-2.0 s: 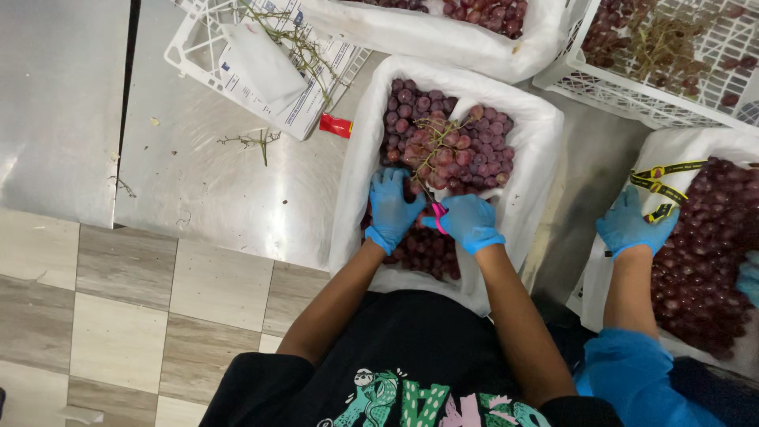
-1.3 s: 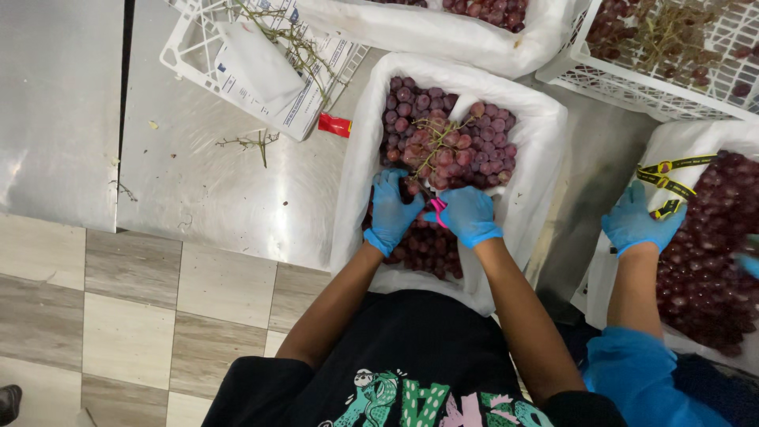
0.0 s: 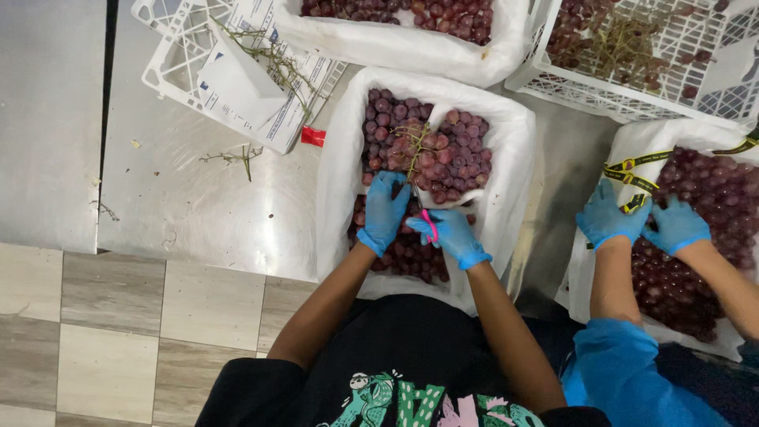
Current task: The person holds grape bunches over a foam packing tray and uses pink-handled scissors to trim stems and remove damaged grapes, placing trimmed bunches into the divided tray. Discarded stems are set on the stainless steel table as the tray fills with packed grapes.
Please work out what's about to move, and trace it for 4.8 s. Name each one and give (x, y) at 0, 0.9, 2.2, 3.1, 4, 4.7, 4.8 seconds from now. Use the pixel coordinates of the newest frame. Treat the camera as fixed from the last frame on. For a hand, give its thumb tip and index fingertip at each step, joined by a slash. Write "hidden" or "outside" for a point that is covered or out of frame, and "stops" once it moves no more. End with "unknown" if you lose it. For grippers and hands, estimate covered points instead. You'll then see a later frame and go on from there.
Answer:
pink-handled scissors: (426, 217) (421, 191) (429, 193) (425, 193) (428, 193) (435, 186) (437, 182)
red grape bunch with green stem: (420, 152) (423, 143) (429, 138) (431, 141) (431, 142) (433, 139) (435, 136)
left hand: (407, 186)/(402, 178) (404, 164)/(398, 148) (410, 173)/(401, 161) (417, 178)/(407, 165) (412, 180)/(407, 169) (422, 159)/(413, 148) (421, 159)/(413, 152)
right hand: (410, 223)/(416, 232) (404, 195)/(410, 201) (413, 200)/(426, 211) (407, 195)/(424, 211) (412, 207)/(435, 216) (420, 199)/(444, 196) (422, 196)/(447, 192)

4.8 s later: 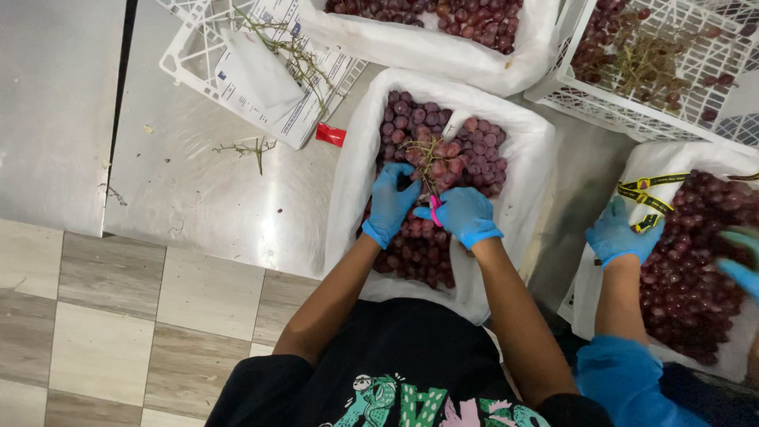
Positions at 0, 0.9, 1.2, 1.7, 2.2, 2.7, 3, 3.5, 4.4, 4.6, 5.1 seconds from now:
pink-handled scissors: (433, 202) (462, 206) (456, 208) (441, 198) (439, 205) (429, 203) (433, 207) (432, 205) (428, 219) (426, 213) (426, 209)
left hand: (418, 180)/(411, 172) (417, 167)/(408, 142) (425, 170)/(418, 143) (427, 183)/(417, 157) (410, 192)/(408, 169) (413, 182)/(407, 166) (412, 193)/(404, 177) (410, 198)/(402, 181) (411, 190)/(406, 170) (410, 188)/(406, 174) (406, 195)/(403, 181)
right hand: (417, 215)/(443, 212) (443, 214)/(458, 214) (440, 220)/(451, 225) (424, 206)/(433, 210) (422, 215)/(434, 218) (413, 210)/(424, 221) (418, 220)/(435, 227) (419, 219)/(439, 226) (413, 233)/(439, 226) (410, 228)/(435, 223) (408, 220)/(429, 216)

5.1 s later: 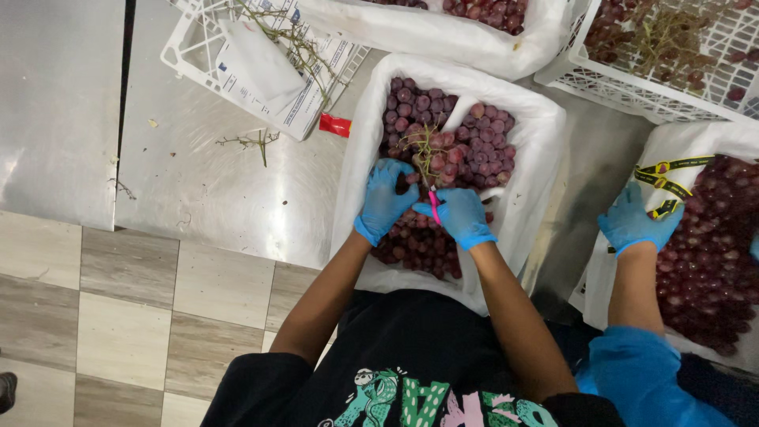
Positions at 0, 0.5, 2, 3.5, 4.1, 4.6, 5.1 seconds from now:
pink-handled scissors: (433, 198) (458, 204) (452, 219) (432, 210) (437, 199) (448, 210) (440, 209)
left hand: (412, 184)/(408, 170) (426, 185)/(428, 165) (415, 179)/(421, 169) (415, 183)/(411, 165) (403, 184)/(400, 165) (422, 185)/(411, 167) (416, 196)/(408, 180)
right hand: (414, 209)/(436, 205) (442, 212)/(461, 212) (436, 234)/(462, 234) (415, 222)/(439, 226) (421, 212)/(442, 216) (439, 223)/(459, 215) (433, 221)/(452, 212)

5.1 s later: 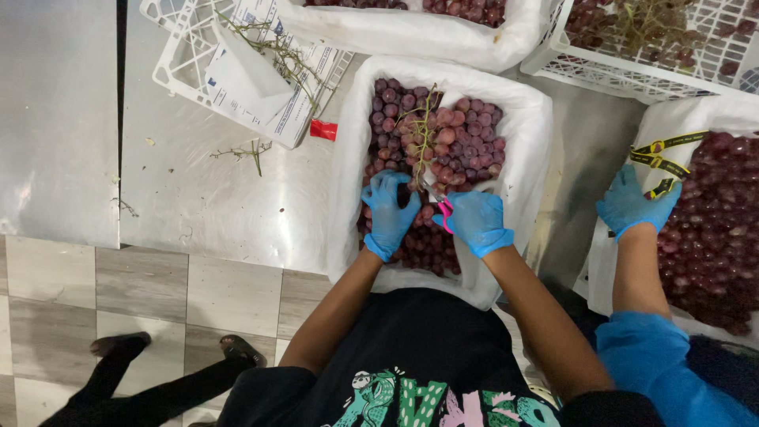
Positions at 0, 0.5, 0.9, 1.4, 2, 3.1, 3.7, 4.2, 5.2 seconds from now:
pink-handled scissors: (442, 206) (437, 208) (445, 213) (442, 201) (441, 202) (437, 193) (439, 207) (432, 205) (415, 216)
red grape bunch with green stem: (428, 133) (428, 133) (428, 133) (424, 139) (426, 135) (419, 142) (409, 144) (415, 149) (400, 152)
left hand: (416, 195)/(408, 179) (415, 201)/(406, 187) (413, 216)/(407, 195) (415, 184)/(403, 170) (417, 194)/(403, 175) (413, 153)/(411, 164) (401, 159)/(404, 158) (405, 175)/(408, 178) (382, 171)/(384, 171)
right hand: (435, 219)/(454, 209) (428, 225)/(447, 209) (434, 228)/(458, 219) (435, 214)/(454, 204) (431, 216)/(451, 207) (422, 199)/(426, 204) (426, 213)/(428, 219) (416, 208)/(423, 220) (398, 227)/(409, 238)

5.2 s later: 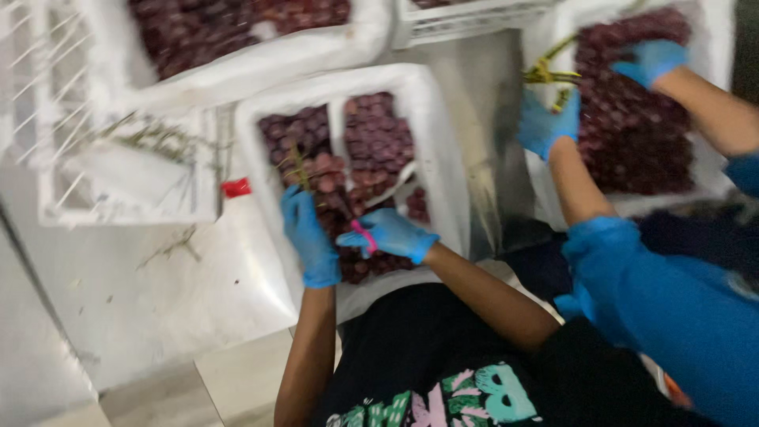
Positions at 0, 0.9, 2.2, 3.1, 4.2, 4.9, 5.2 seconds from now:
pink-handled scissors: (357, 225) (370, 216) (376, 209) (384, 202) (372, 214) (369, 211) (365, 208)
red grape bunch with green stem: (312, 173) (321, 168) (332, 172) (340, 167) (332, 173) stops
left hand: (305, 198)/(309, 197) (326, 196)/(330, 196) (323, 191)/(330, 189) (345, 192)/(329, 173) (325, 198)/(317, 185) (331, 200)/(327, 185) (340, 206)/(332, 197)
right hand: (345, 243)/(363, 248) (359, 228)/(367, 239) (377, 229)/(392, 208) (375, 221)/(396, 203) (359, 234)/(381, 232) (360, 233)/(378, 210) (358, 228)/(380, 205)

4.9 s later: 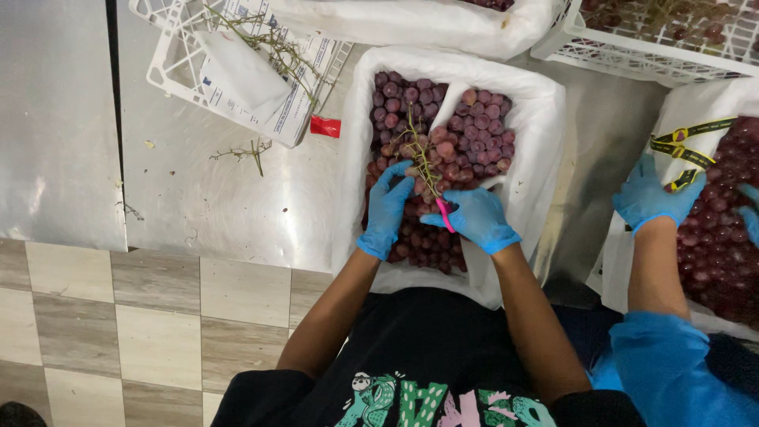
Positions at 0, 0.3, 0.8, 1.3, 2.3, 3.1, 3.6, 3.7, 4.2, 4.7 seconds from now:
pink-handled scissors: (440, 204) (437, 200) (463, 201) (451, 183) (455, 179) (454, 190) (482, 188) (483, 188) (486, 185) (472, 226)
red grape bunch with green stem: (425, 154) (426, 154) (430, 148) (434, 145) (430, 154) (435, 163) (413, 154) (407, 130) hidden hidden
left hand: (410, 178)/(411, 164) (415, 187)/(412, 176) (418, 156)/(400, 144) (423, 148)/(419, 134) (424, 169)/(415, 148) (432, 179)/(431, 173) (409, 154)/(414, 134) (405, 141)/(409, 119) (435, 154)/(438, 130) (426, 162)/(426, 160)
right hand: (424, 220)/(448, 206) (424, 214)/(452, 203) (447, 214)/(453, 218) (435, 192)/(444, 195) (439, 186)/(444, 194) (441, 197)/(442, 202) (467, 197)/(465, 200) (468, 197)/(468, 199) (468, 191)/(470, 189) (459, 243)/(458, 239)

